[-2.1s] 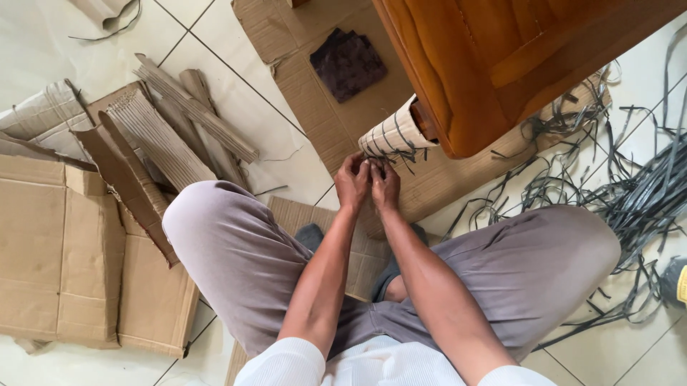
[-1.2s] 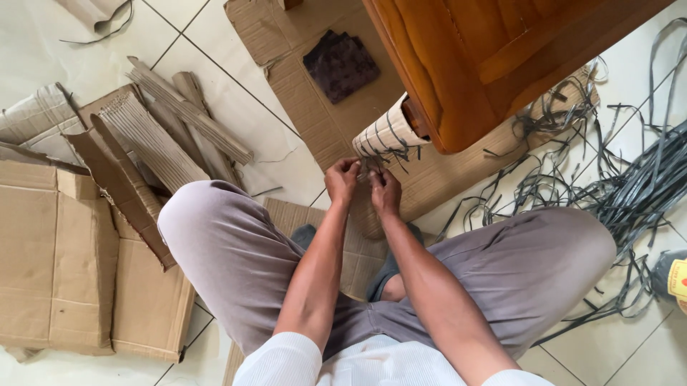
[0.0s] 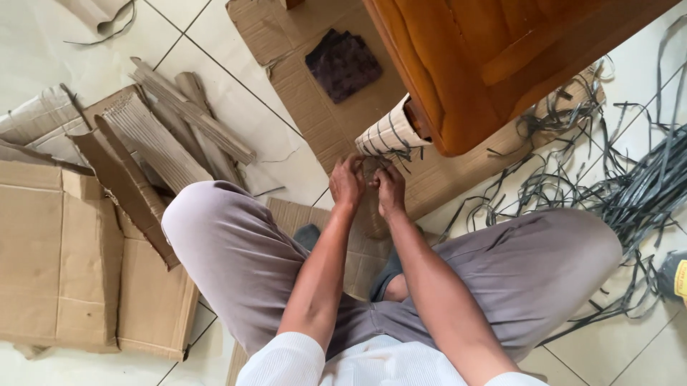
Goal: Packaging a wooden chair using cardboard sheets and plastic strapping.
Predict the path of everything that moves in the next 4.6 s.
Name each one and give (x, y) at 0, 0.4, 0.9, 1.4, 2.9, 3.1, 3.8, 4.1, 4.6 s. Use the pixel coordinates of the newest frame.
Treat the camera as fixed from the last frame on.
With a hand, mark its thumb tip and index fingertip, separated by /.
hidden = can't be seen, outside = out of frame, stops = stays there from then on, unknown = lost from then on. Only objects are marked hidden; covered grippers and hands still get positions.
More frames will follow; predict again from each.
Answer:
left hand: (358, 166)/(361, 157) (358, 165)/(363, 156) (360, 166)/(364, 156) (359, 166)/(363, 156) (360, 157)/(358, 160) (360, 158)/(359, 161) (361, 157)/(360, 162) (360, 157)/(359, 162) (356, 152)/(357, 157)
right hand: (377, 170)/(378, 173) (389, 170)/(388, 162) (396, 162)/(386, 159) (388, 159)/(388, 153) (368, 165)/(370, 159) (368, 167)/(370, 162) (369, 161)/(372, 161) (369, 163)/(371, 158) (367, 165)/(366, 157)

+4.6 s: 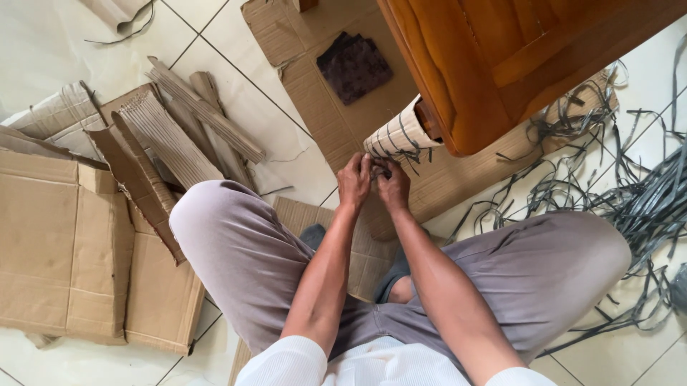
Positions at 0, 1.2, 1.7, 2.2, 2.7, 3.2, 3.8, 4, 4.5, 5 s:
short black plastic tie strap: (374, 161) (377, 163) (377, 161) (379, 160) (378, 161) (402, 158) stops
tangled bunch of black plastic strapping: (619, 191) (619, 191) (619, 191) (619, 191) (619, 191) (619, 191) (619, 191) (619, 191) (619, 191) (608, 208)
left hand: (367, 155)/(367, 160) (367, 158)/(365, 155) (365, 152)/(363, 153) (370, 157)/(371, 160) (369, 154)/(362, 152) (376, 158)/(376, 153) outside outside (538, 89)/(564, 61) (485, 192)/(498, 161)
right hand: (377, 168)/(376, 160) (380, 173)/(383, 171) (379, 174)/(381, 173) (377, 178)/(376, 174) (371, 185)/(376, 185) (423, 163)/(421, 161) (632, 59)/(649, 30) (611, 54)/(646, 46) (592, 74)/(645, 46) (570, 150)/(595, 125)

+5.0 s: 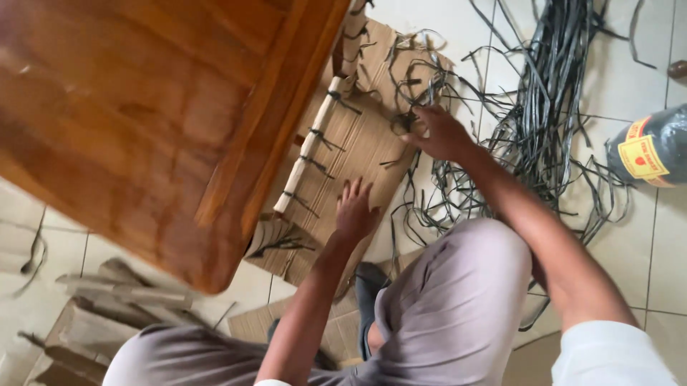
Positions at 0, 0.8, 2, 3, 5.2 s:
wooden chair: (161, 107) (161, 107) (161, 107) (161, 107) (181, 66)
tangled bunch of black plastic strapping: (494, 145) (495, 166) (483, 180) (508, 138) (508, 138)
left hand: (380, 208)/(371, 179) (375, 226)/(372, 189) (337, 238)/(335, 218) (118, 262)/(152, 249) unknown
right hand: (405, 143)/(412, 110) (431, 95)/(442, 79) (375, 260)/(369, 234) (351, 118)/(352, 90) (324, 53)/(313, 3)

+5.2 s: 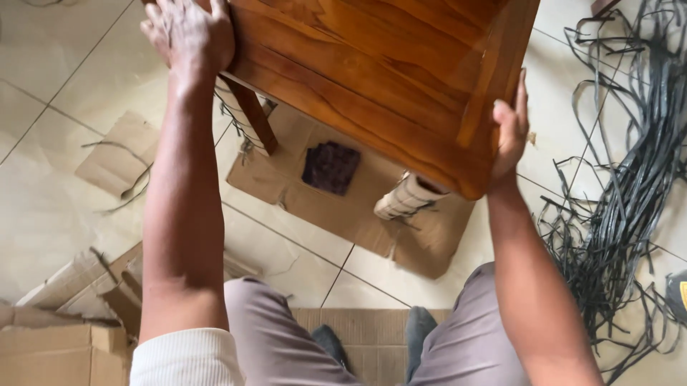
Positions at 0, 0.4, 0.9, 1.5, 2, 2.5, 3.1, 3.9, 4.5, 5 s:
wooden chair: (376, 70) (368, 88) (353, 130) (335, 148) (380, 67) stops
large creased cardboard sheet with folded flaps: (59, 357) (59, 357) (59, 357) (59, 357) (59, 357) (59, 357) outside outside outside (211, 205)
right hand: (505, 110)/(514, 69) (521, 95)/(505, 68) (513, 112)/(497, 88) (518, 126)/(513, 117) (330, 267)/(332, 264) (272, 324)/(263, 317) (289, 324)/(286, 309) (232, 314)/(240, 303) (183, 309)/(195, 301) (305, 205)/(300, 197)

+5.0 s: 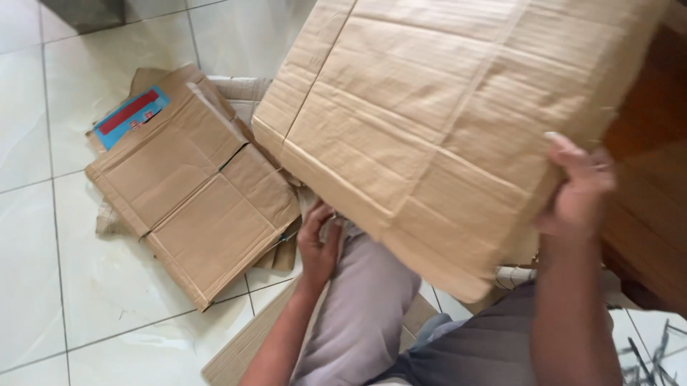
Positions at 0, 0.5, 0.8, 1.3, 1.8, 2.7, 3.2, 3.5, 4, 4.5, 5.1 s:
large creased cardboard sheet with folded flaps: (451, 113) (583, 153) (575, 135) (559, 138) (538, 141) (529, 162) (528, 167) (525, 166) (523, 162) (560, 142) (569, 109)
left hand: (340, 221)/(335, 204) (380, 138)/(382, 123) (460, 83)/(459, 46) (545, 57)/(551, 23) (576, 15)/outside outside outside outside (608, 89)/(624, 52) (538, 225)/(614, 191) (537, 173)/(600, 159)
right hand: (557, 153)/(556, 146) outside outside outside outside outside outside outside outside outside (649, 151)/(647, 157)

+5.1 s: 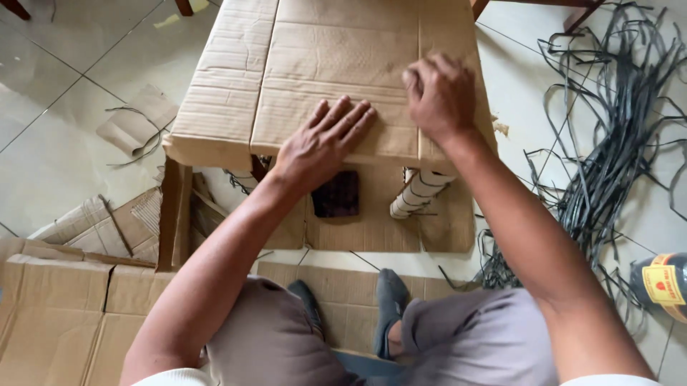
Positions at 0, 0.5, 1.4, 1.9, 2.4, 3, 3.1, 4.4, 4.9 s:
large creased cardboard sheet with folded flaps: (333, 75) (337, 91) (322, 156) stops
tangled bunch of black plastic strapping: (574, 204) (574, 204) (574, 204) (574, 204) (558, 276) (545, 271) (544, 271) (535, 276) (519, 278)
left hand: (343, 144)/(371, 107) (349, 179)/(372, 124) (448, 286)/(454, 276) (425, 281)/(433, 274) (435, 315)/(452, 284) (437, 308)/(452, 280) stops
right hand: (409, 72)/(416, 76) (397, 183)/(399, 140) (586, 240)/(587, 236) (543, 283)/(564, 270) (487, 268)/(511, 264) (461, 275)/(476, 265) (464, 273)/(478, 265) (576, 284)/(579, 285) (547, 315)/(549, 317)

